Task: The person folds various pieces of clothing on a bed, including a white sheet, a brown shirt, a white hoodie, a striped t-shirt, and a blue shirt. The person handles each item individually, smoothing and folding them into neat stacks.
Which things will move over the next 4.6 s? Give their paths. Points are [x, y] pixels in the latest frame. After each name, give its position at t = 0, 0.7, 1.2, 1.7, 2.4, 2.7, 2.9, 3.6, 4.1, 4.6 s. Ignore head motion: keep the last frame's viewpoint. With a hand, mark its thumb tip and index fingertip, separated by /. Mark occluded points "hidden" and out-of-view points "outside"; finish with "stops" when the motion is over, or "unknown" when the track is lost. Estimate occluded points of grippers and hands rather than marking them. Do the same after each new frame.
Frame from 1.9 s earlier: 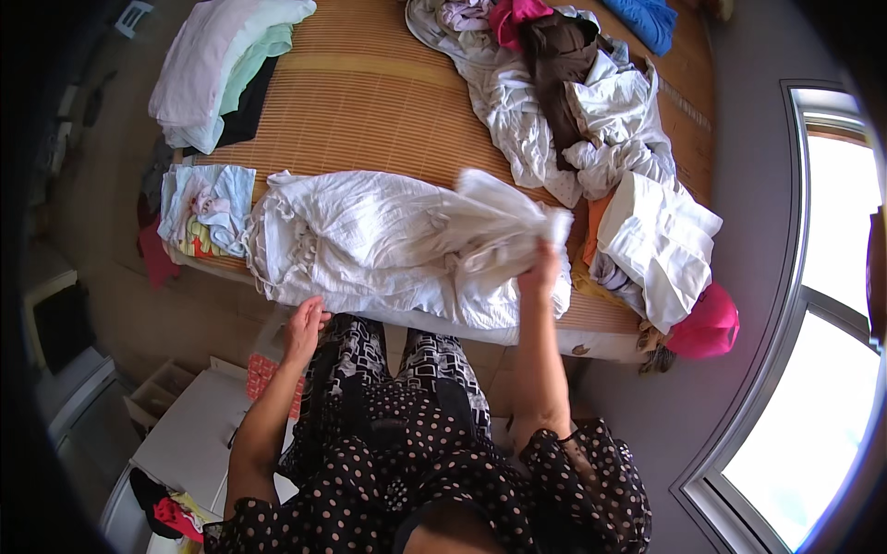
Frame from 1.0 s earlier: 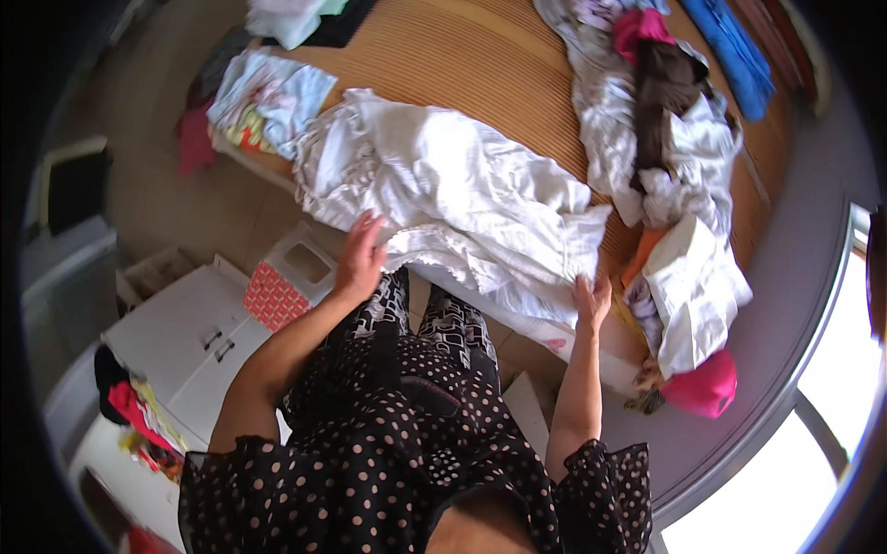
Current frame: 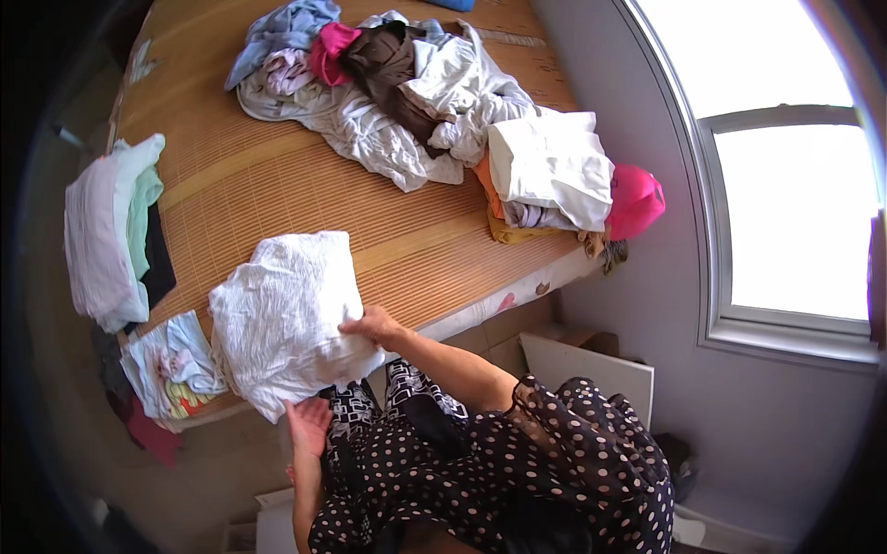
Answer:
white crinkled fringed cloth: [288, 321] [511, 170] [558, 170] stops
brown sleeveless shirt: [388, 72] [388, 72] [388, 72] [388, 72] [374, 64] [395, 74] [361, 201] [357, 289] [367, 298] [351, 304]
left hand: [283, 400]/[310, 398] [360, 252]/[389, 225] [507, 241]/[485, 237] [398, 263]/[382, 263] [373, 93]/[362, 78] [351, 135]/[351, 129] [359, 298]/[348, 293] [370, 370]/[369, 370] [338, 382]/[332, 378] [312, 357]/[316, 348]
right hand: [342, 328]/[344, 324] [601, 188]/[578, 158] [600, 166]/[611, 155] [523, 153]/[536, 138] [521, 157]/[534, 140] [523, 156]/[536, 140] [521, 152]/[534, 137] [449, 222]/[440, 201] [505, 301]/[502, 295] [386, 280]/[384, 261]

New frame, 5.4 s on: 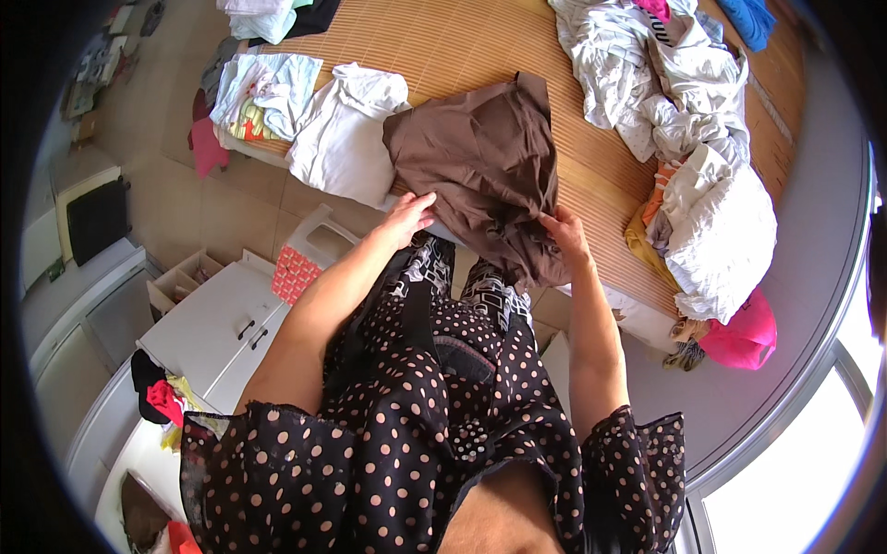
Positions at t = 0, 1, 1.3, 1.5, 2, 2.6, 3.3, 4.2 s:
brown sleeveless shirt: [485, 173] [510, 98] [494, 136] [492, 138] [474, 53] [467, 3] stops
white T-shirt with brown trim: [697, 76] [697, 76] [697, 76] [697, 76] [697, 76] [702, 77] [469, 147] [458, 150]
left hand: [433, 194]/[426, 193] [385, 102]/[394, 100] [407, 167]/[392, 167] [452, 191]/[444, 204] outside [653, 68]/[650, 66] [311, 223]/[331, 222] [274, 163]/[273, 148]
right hand: [540, 217]/[542, 217] [610, 220]/[617, 221] [558, 234]/[560, 231] [565, 229]/[572, 226] [572, 225]/[592, 207] [564, 217]/[578, 210] [580, 190]/[579, 189] [656, 111]/[657, 102]

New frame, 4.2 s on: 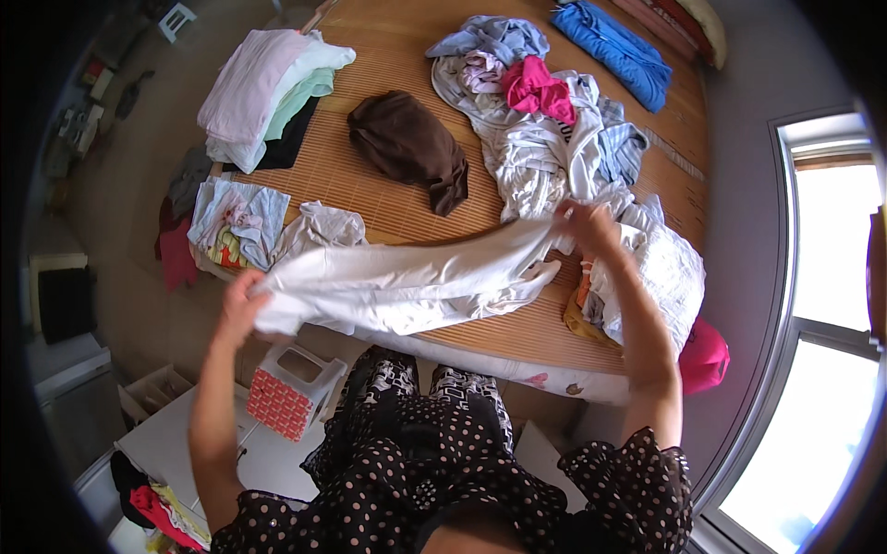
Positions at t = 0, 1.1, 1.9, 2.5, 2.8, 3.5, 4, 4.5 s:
white T-shirt with brown trim: [416, 281] [391, 236] [393, 215] [346, 221] [389, 230] [422, 220] [421, 211] [412, 228]
left hand: [265, 293]/[262, 279] [354, 364]/[358, 355] [316, 235]/[327, 240] [239, 223]/[237, 218] [247, 191]/[243, 183] [333, 194]/[321, 195] [342, 180]/[338, 174] [314, 181]/[313, 170]
right hand: [566, 215]/[566, 207] [406, 370]/[404, 348] [417, 347]/[415, 334] [396, 410]/[389, 398] [460, 364]/[449, 353] [476, 332]/[475, 341] [488, 306]/[479, 317] [495, 335]/[492, 325]

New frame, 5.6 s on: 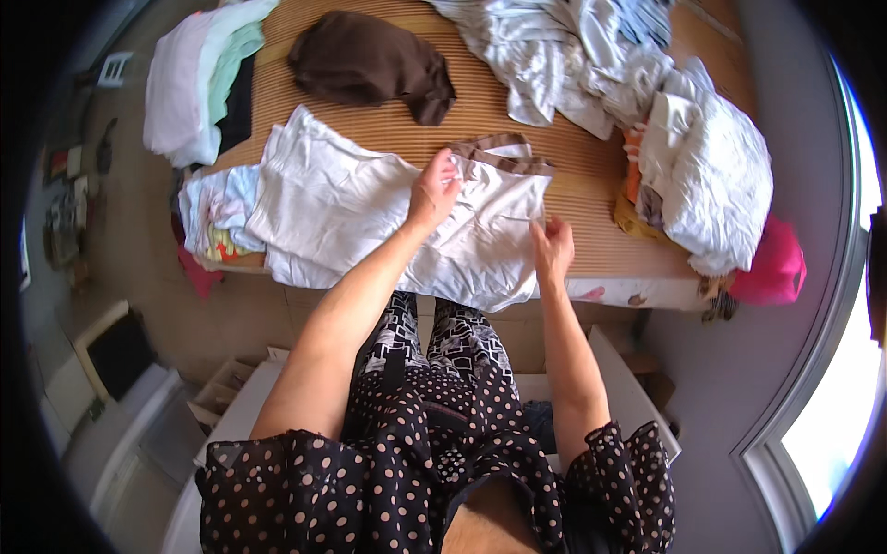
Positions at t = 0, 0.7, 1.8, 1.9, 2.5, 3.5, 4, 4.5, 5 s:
white T-shirt with brown trim: [395, 222] [316, 195] [270, 168] [261, 151] [159, 57] [194, 65] stops
white HOOD BOY sweatshirt: [575, 28] [575, 28] [575, 28] [575, 28] [575, 28] [575, 28] [571, 3] outside [461, 105]
left hand: [457, 181]/[448, 151] [341, 237]/[372, 227] [208, 193]/[225, 177] [191, 178]/[208, 164] [116, 118]/[129, 104] [390, 37]/[392, 31] [499, 22]/[503, 3] [591, 23]/[587, 22] [305, 262]/[333, 251]
right hand: [535, 226]/[551, 223] [305, 193]/[317, 159] [240, 125]/[260, 110] [225, 99]/[246, 87] [161, 76]/[170, 72] [496, 207]/[515, 188] [499, 198]/[511, 190] [498, 199]/[507, 189] [504, 192]/[516, 175]

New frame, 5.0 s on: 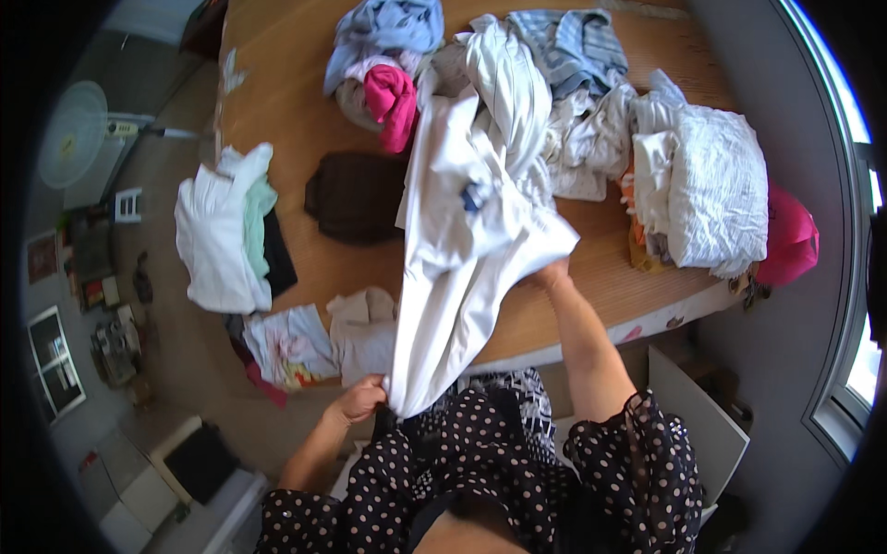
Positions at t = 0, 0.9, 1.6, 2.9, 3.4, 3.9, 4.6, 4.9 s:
white HOOD BOY sweatshirt: [464, 229] [449, 293] [451, 314] [418, 248] [429, 222] [434, 228] [426, 251] [419, 250]
left hand: [384, 391]/[403, 377] [421, 312]/[422, 302] [304, 359]/[313, 350] [175, 327]/[172, 310] [219, 406]/[211, 392] [368, 397]/[359, 385] [395, 406]/[395, 397] [357, 358]/[381, 347]
right hand: [528, 269]/[534, 249] [467, 333]/[459, 336] [592, 300]/[589, 287] [779, 129]/[752, 119] [818, 230]/[803, 194] [635, 281]/[633, 287] [646, 210]/[645, 190] [471, 389]/[449, 387]

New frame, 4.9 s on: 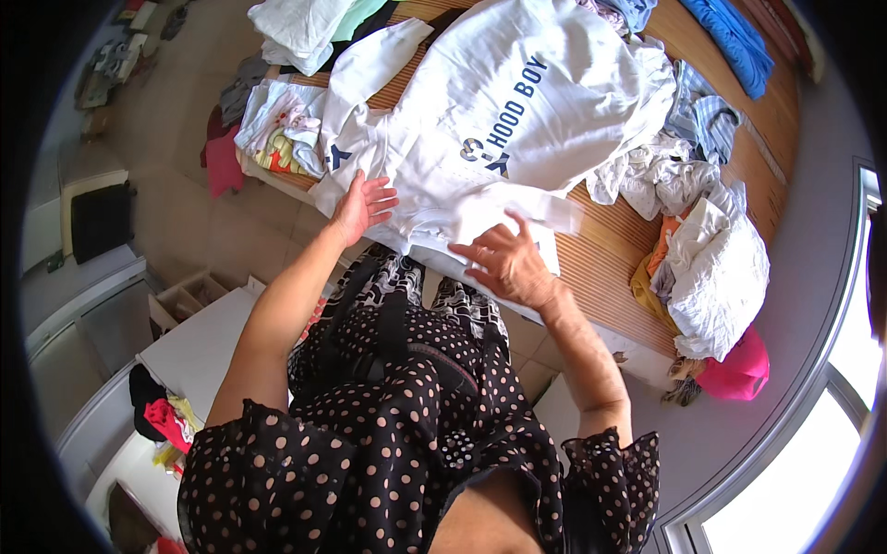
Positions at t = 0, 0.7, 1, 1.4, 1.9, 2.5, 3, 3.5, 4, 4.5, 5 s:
white HOOD BOY sweatshirt: [492, 132] [496, 136] [494, 147] [503, 143] [505, 144] [511, 147] [517, 154] [510, 154] [509, 153] [509, 146] [484, 214]
left hand: [362, 173]/[387, 183] [484, 175]/[480, 155] [431, 180]/[430, 170] [420, 175]/[427, 172] [408, 182]/[407, 182] [357, 96]/[354, 86] [338, 81]/[337, 82] [341, 68]/[348, 68] [463, 217]/[471, 204] [381, 184]/[380, 181] [330, 283]/[333, 280]
right hand: [476, 267]/[461, 249] [554, 273]/[557, 266] [564, 297]/[564, 294] [562, 224]/[577, 213] [598, 231]/[595, 230] [569, 270]/[574, 273] [562, 283]/[567, 286] [559, 281]/[566, 284] [561, 276]/[563, 281] [570, 255]/[570, 252] [529, 355]/[528, 351]

